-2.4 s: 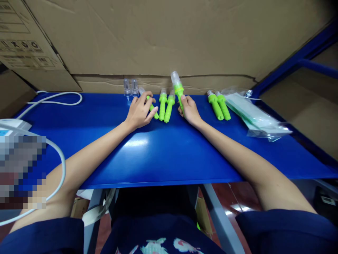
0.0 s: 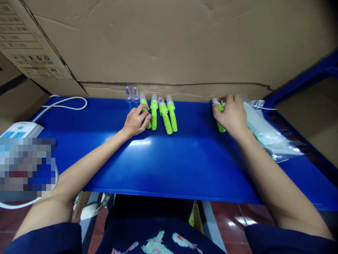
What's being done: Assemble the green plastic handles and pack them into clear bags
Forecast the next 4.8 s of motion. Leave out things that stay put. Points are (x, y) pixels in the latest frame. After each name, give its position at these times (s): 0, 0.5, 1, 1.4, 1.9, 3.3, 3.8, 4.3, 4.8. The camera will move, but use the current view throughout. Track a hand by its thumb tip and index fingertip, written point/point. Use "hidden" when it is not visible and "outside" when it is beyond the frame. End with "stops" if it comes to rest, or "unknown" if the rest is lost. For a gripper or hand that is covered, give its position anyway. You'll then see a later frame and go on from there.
green plastic handle: (219, 116) (217, 110) (213, 109) (207, 115) (204, 116) (175, 111) (176, 115) (170, 113) (166, 115)
clear plastic cap: (128, 93) (128, 93) (128, 93) (129, 94) (129, 92) (144, 109) (147, 114) (151, 114) (148, 114)
left hand: (151, 116)/(148, 119) (149, 115)/(147, 119) (133, 102)/(131, 99) (132, 101)/(130, 91) (131, 97)/(131, 87) (146, 109)/(148, 103) (153, 117)/(152, 110) (161, 120)/(157, 109) (157, 120)/(153, 111)
right hand: (214, 103)/(216, 101) (211, 113)/(221, 106) (212, 114)/(210, 104) (200, 116)/(205, 101) (197, 117)/(198, 105) (173, 116)/(161, 108) (167, 117)/(158, 108) (161, 119)/(162, 107) (161, 121)/(161, 107)

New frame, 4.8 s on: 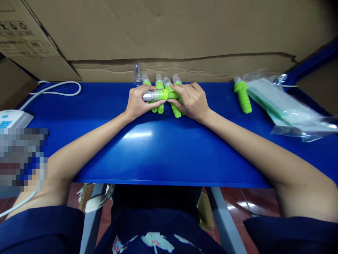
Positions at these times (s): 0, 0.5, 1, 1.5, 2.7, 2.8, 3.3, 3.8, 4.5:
green plastic handle: (173, 95) (172, 88) (170, 90) (173, 89) (173, 88) (172, 89) (172, 91) (172, 89) (172, 88)
clear plastic cap: (152, 95) (145, 91) (145, 92) (145, 91) (145, 90) (145, 91) (146, 93) (144, 92) (143, 91)
left hand: (163, 102)/(157, 92) (158, 96)/(149, 89) (158, 96)/(150, 91) (158, 97)/(150, 90) (158, 94)/(149, 88) (158, 97)/(150, 87) (159, 99)/(151, 89) (159, 97)/(149, 91) (157, 93)/(146, 95)
right hand: (168, 102)/(167, 86) (182, 94)/(180, 81) (182, 93)/(181, 84) (182, 95)/(182, 84) (185, 93)/(183, 83) (186, 92)/(182, 87) (189, 90)/(183, 89) (187, 93)/(183, 84) (185, 94)/(184, 81)

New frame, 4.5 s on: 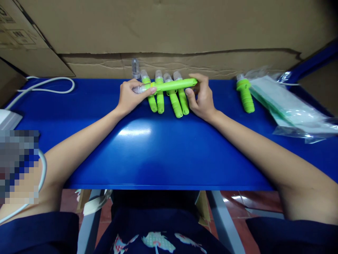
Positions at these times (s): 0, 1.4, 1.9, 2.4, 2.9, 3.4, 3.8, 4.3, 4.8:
green plastic handle: (173, 85) (172, 90) (172, 92) (172, 84) (168, 85) (220, 90) (204, 103) (187, 96) (187, 96)
clear plastic cap: (142, 89) (142, 91) (144, 94) (139, 81) (139, 76) (191, 78) (189, 89) (185, 77) (185, 77)
left hand: (157, 91)/(145, 93) (156, 90)/(140, 99) (159, 99)/(148, 94) (150, 88)/(142, 74) (147, 83)/(140, 72) (131, 73)/(137, 77) (131, 73)/(138, 78) (130, 74)/(138, 80) (132, 83)/(135, 79)
right hand: (187, 92)/(186, 78) (187, 95)/(182, 84) (186, 97)/(185, 96) (188, 89)/(184, 91) (179, 98)/(178, 84) (229, 104)/(232, 93) (207, 115)/(214, 104) (222, 88)/(223, 82) (235, 82)/(246, 74)

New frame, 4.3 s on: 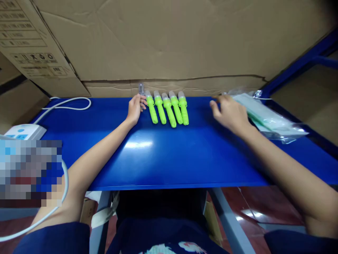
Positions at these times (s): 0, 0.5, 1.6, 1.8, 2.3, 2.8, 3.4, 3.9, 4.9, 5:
green plastic handle: (231, 108) (232, 110) (211, 112) (208, 112) (208, 113) (188, 98) (190, 99) (185, 107) (174, 99) (172, 100)
clear plastic cap: (142, 90) (142, 90) (142, 90) (143, 91) (138, 91) (151, 94) (162, 100) (165, 106) (147, 102) (147, 103)
left hand: (139, 94)/(145, 98) (140, 101)/(142, 98) (139, 93)/(135, 86) (140, 93)/(136, 87) (142, 91)/(137, 89) (150, 88)/(145, 88) (160, 95)/(157, 99) (169, 103)/(164, 102) (159, 107)/(149, 102) (158, 106)/(147, 103)
right hand: (211, 103)/(212, 99) (221, 99)/(229, 93) (199, 109)/(198, 101) (197, 110)/(196, 101) (197, 111)/(195, 102) (182, 99)/(172, 93) (182, 102)/(175, 93) (173, 114)/(172, 100) (183, 105)/(180, 95) (184, 105)/(181, 97)

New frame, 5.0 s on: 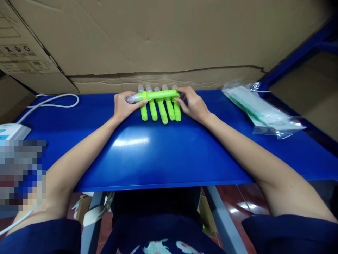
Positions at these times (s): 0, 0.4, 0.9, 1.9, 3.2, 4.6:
green plastic handle: (158, 95) (162, 100) (161, 98) (162, 97) (162, 102) (163, 103)
clear plastic cap: (134, 99) (137, 102) (135, 99) (136, 100) (139, 103) (139, 105)
left hand: (148, 102)/(137, 99) (150, 109)/(141, 100) (148, 101)/(139, 100) (150, 104)/(142, 99) (150, 108)/(140, 108) (151, 106)/(140, 109)
right hand: (175, 100)/(172, 91) (178, 101)/(174, 99) (173, 107)/(172, 90) (174, 104)/(174, 90) (175, 106)/(173, 99) (175, 105)/(172, 101)

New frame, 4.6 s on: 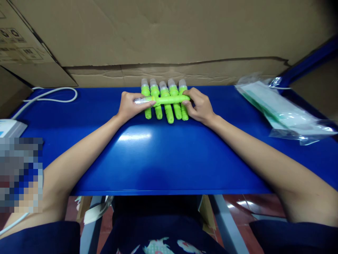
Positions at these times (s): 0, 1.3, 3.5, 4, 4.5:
green plastic handle: (169, 100) (159, 98) (136, 102) stops
clear plastic cap: (142, 101) (133, 84) stops
left hand: (156, 103)/(143, 106) (139, 80)/(136, 92) (142, 94)/(134, 84) (140, 96)/(134, 84) (139, 90)/(133, 82)
right hand: (183, 103)/(179, 98) (178, 113)/(173, 104) unknown

